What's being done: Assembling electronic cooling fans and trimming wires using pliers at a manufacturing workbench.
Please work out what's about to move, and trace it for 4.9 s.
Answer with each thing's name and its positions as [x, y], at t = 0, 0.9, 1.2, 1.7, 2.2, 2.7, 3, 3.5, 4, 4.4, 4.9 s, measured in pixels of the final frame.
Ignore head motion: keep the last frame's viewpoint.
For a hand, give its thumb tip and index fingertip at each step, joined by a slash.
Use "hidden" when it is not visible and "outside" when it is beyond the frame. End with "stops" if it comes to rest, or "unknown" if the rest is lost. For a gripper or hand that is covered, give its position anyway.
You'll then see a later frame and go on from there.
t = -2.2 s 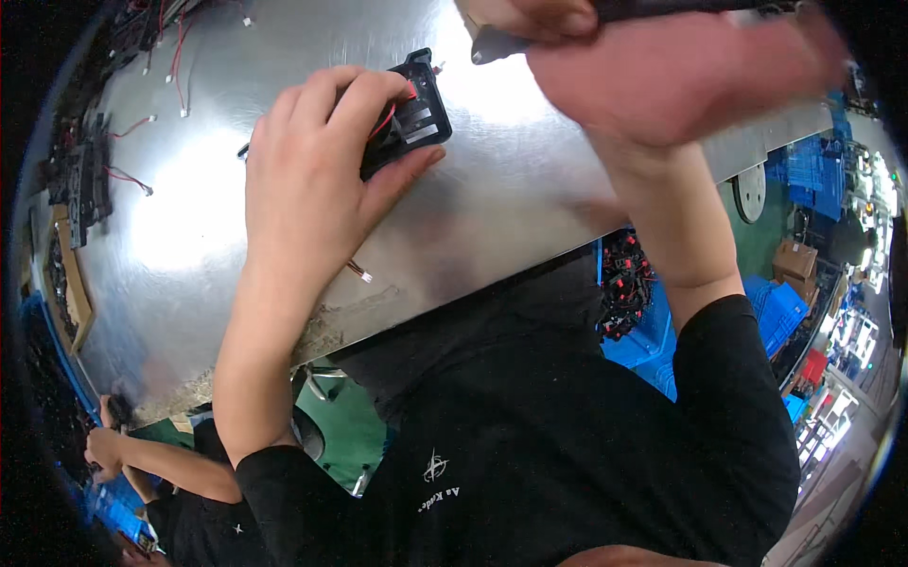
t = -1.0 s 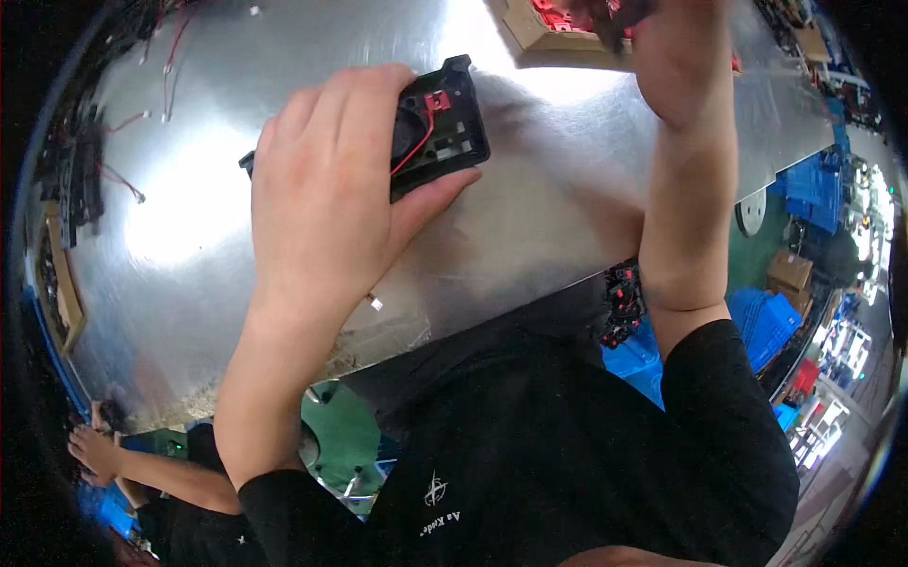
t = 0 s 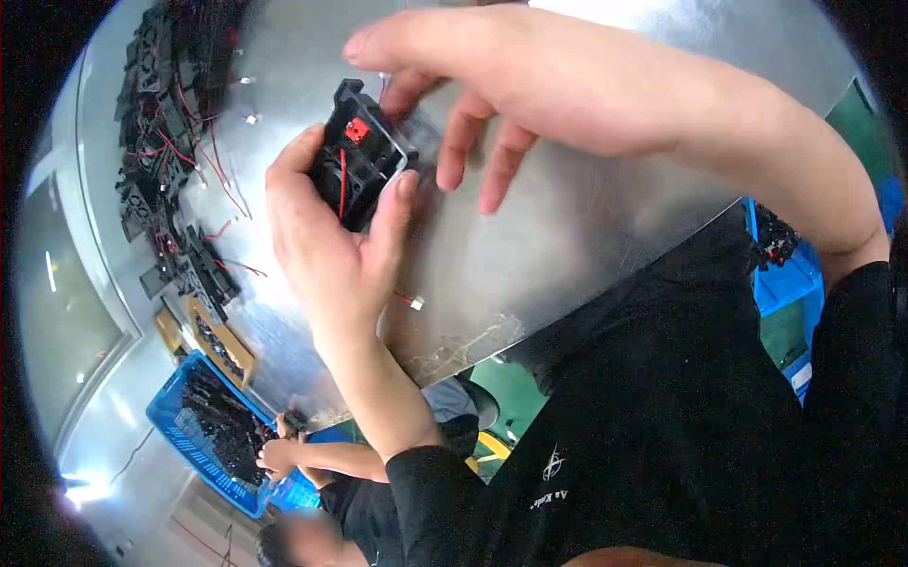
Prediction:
black dual-fan assembly with wires: [345, 177] [394, 185] [413, 192] [415, 190] [410, 192] [402, 193] [409, 197] [402, 195] [393, 193] stops
small red plastic clip: [356, 130] [396, 141] [411, 123] [435, 95] [459, 69] [487, 84] [502, 94] [527, 110] [524, 104] [511, 144] [492, 196]
red switch with metal pins: hidden hidden hidden hidden [443, 133] [433, 136] [443, 141] [422, 140] [409, 134] [423, 136] [423, 140]
left hand: [412, 174]/[320, 137] [470, 184]/[367, 125] [494, 190]/[400, 126] [501, 190]/[413, 124] [494, 195]/[396, 131] [483, 197]/[381, 132] [487, 205]/[391, 136] [478, 185]/[381, 136] [466, 175]/[368, 136] [478, 187]/[379, 136] [473, 196]/[382, 135]
right hand: [359, 73]/[354, 102] [383, 123]/[312, 80] [473, 153]/[420, 110] [476, 137]/[421, 127] [484, 57]/[480, 32] [389, 85]/[358, 34] [341, 71]/[404, 67] [337, 9]/outside [545, 104]/[560, 84] [552, 126]/[531, 115] [538, 162]/[516, 164]

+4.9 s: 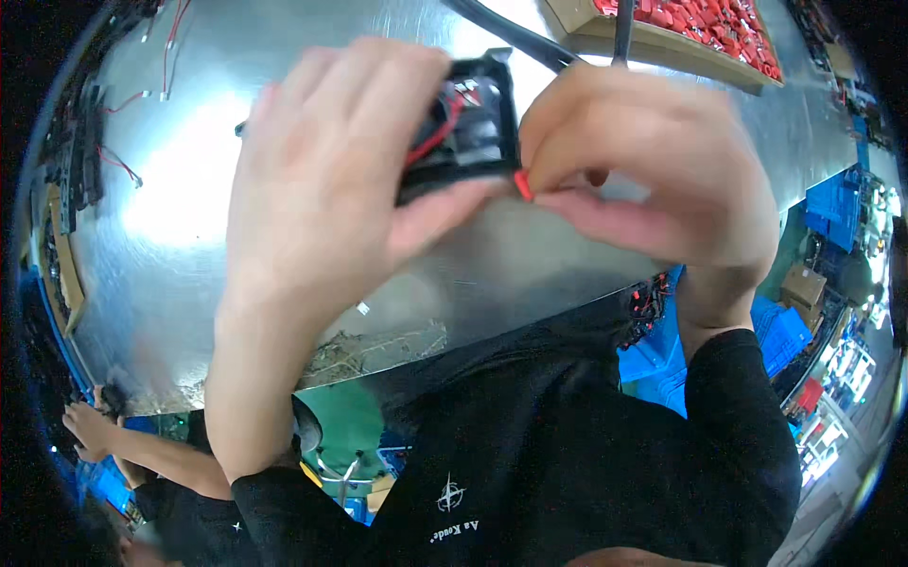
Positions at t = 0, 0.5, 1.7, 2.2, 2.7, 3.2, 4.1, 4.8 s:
black dual-fan assembly with wires: [386, 139] [408, 150] [416, 151] [424, 131] [395, 136] [388, 130] [394, 135] [399, 134]
small red plastic clip: [524, 184] [497, 104] [499, 109] hidden hidden hidden hidden hidden
small red plastic clip: hidden hidden hidden hidden hidden [639, 44] [550, 110] [484, 110]
red switch with metal pins: [465, 96] hidden hidden [501, 97] [480, 106] [473, 99] [485, 97] hidden
left hand: [470, 179]/[432, 64] [494, 196]/[466, 87] [502, 198]/[457, 80] [501, 183]/[461, 69] [486, 178]/[446, 79] [484, 169]/[439, 78] [490, 163]/[447, 84] [486, 158]/[448, 84]
right hand: [565, 176]/[559, 167] [548, 118]/[521, 107] [545, 126]/[509, 79] outside outside [649, 42]/[658, 35] [562, 128]/[572, 109] [519, 120]/[518, 96]

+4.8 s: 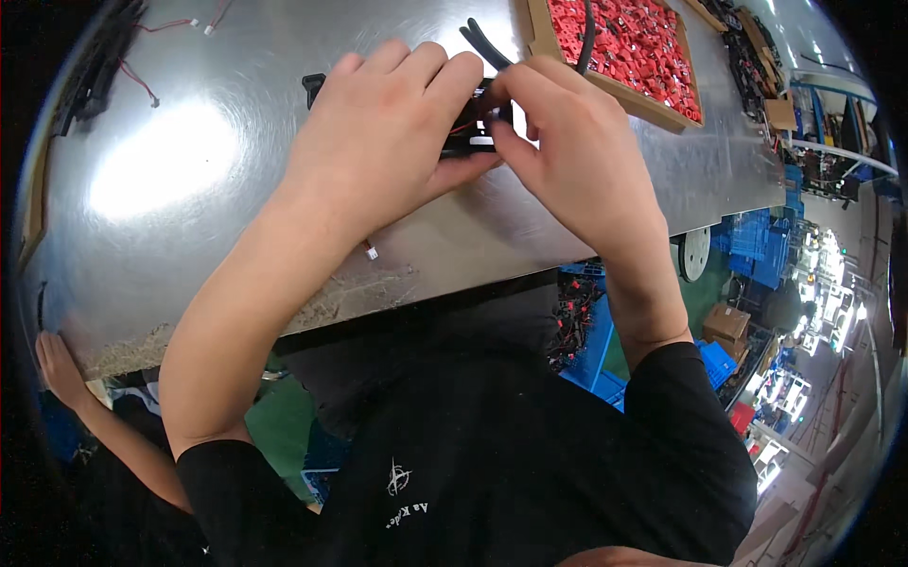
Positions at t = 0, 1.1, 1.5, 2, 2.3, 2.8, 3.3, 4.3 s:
small red plastic clip: [480, 108] [471, 97] [469, 91] [473, 92] [475, 92] hidden hidden hidden
left hand: [467, 147]/[459, 87] [455, 149]/[455, 76] [459, 139]/[452, 72] [448, 142]/[448, 71] [466, 144]/[464, 67] [456, 151]/[457, 73] [462, 144]/[456, 76] [467, 153]/[454, 83]
right hand: [501, 118]/[504, 102] [508, 127]/[494, 107] [519, 111]/[500, 69] [499, 124]/[480, 94] [490, 102]/[496, 80] [491, 97]/[496, 84] [495, 101]/[494, 79] [629, 36]/[637, 32]

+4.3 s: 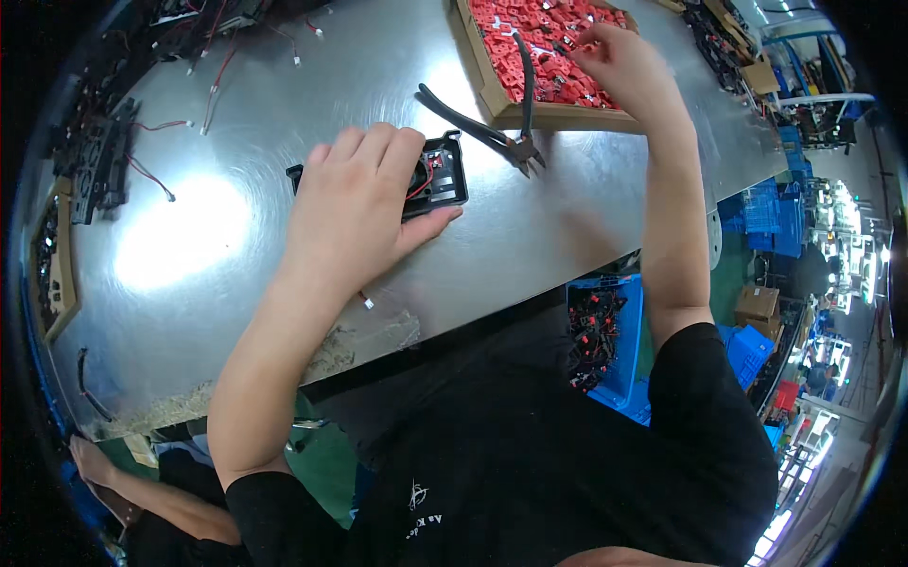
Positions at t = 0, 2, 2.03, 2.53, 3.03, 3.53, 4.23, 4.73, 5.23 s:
small red plastic clip: hidden [503, 242] [499, 230] [437, 152] [435, 152] [443, 154] [498, 199] [489, 188] [437, 158]
right hand: [575, 55]/[582, 47] [508, 248]/[510, 228] [507, 236]/[510, 216] [454, 154]/[449, 136] [452, 157]/[448, 137] [479, 132]/[472, 116] [510, 201]/[515, 192] [500, 194]/[501, 183] [454, 160]/[450, 149]

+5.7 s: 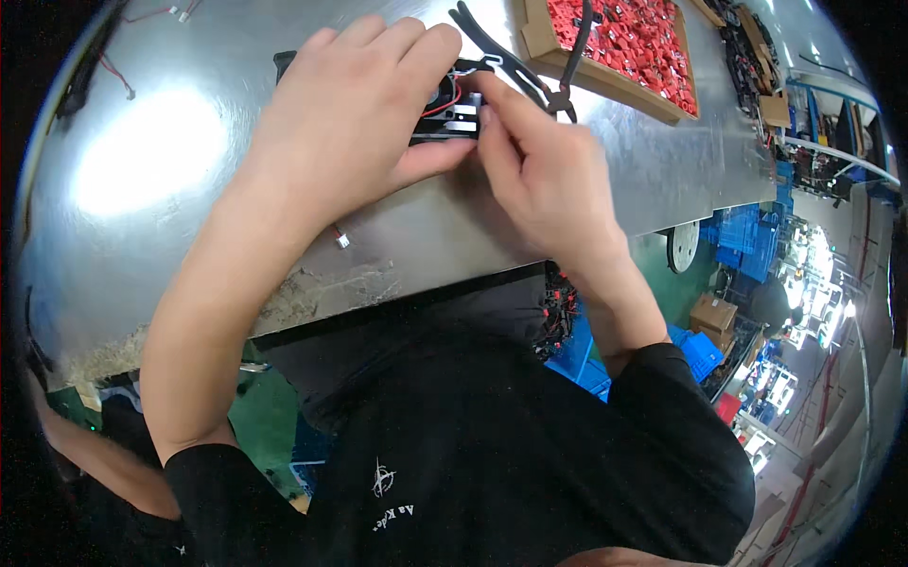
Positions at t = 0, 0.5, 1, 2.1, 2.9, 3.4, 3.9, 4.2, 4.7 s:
black dual-fan assembly with wires: [380, 99] [389, 96] [383, 91] [360, 29] [285, 21] [287, 38] stops
red switch with metal pins: hidden hidden hidden [412, 58] [434, 21] [435, 35] [448, 48] [432, 41] [430, 32]
left hand: [441, 133]/[443, 55] [442, 132]/[435, 57] [434, 135]/[422, 58] [387, 54]/[357, 3] [333, 24]/outside [428, 62]/[415, 6] [427, 75]/[424, 25] [415, 69]/[416, 17] [403, 55]/[403, 4]
right hand: [489, 120]/[483, 86] [484, 92]/[478, 64] [470, 82]/[471, 71] [484, 29]/[493, 20] [454, 35]/[457, 33] [473, 45]/[465, 35] [499, 20]/[460, 52] [465, 45]/[453, 57] [458, 67]/[470, 33]

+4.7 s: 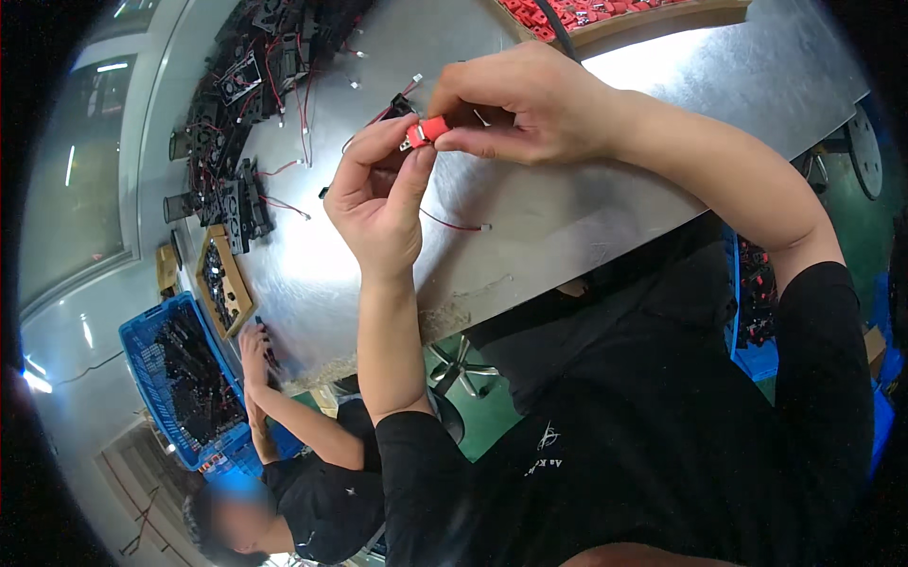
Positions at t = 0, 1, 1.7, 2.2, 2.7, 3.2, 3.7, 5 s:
black dual-fan assembly with wires: [376, 157] [376, 157] [376, 157] [379, 156] [382, 147] [357, 164] [417, 169] [406, 171]
red switch with metal pins: [426, 132] [445, 122] [439, 133] hidden hidden hidden hidden hidden
red switch with metal pins: hidden hidden hidden hidden hidden outside [428, 95] [437, 109]
left hand: [428, 151]/[402, 123] [451, 140]/[437, 118] [439, 139]/[427, 118] [423, 142]/[363, 106] [434, 130]/[378, 97] [382, 154]/[372, 87] [345, 144]/[419, 95] [494, 174]/[367, 97]
right hand: [452, 146]/[440, 121] [442, 121]/[486, 140] [438, 135]/[473, 137] outside outside [465, 8]/outside [436, 113]/[419, 83] [453, 110]/[431, 92]

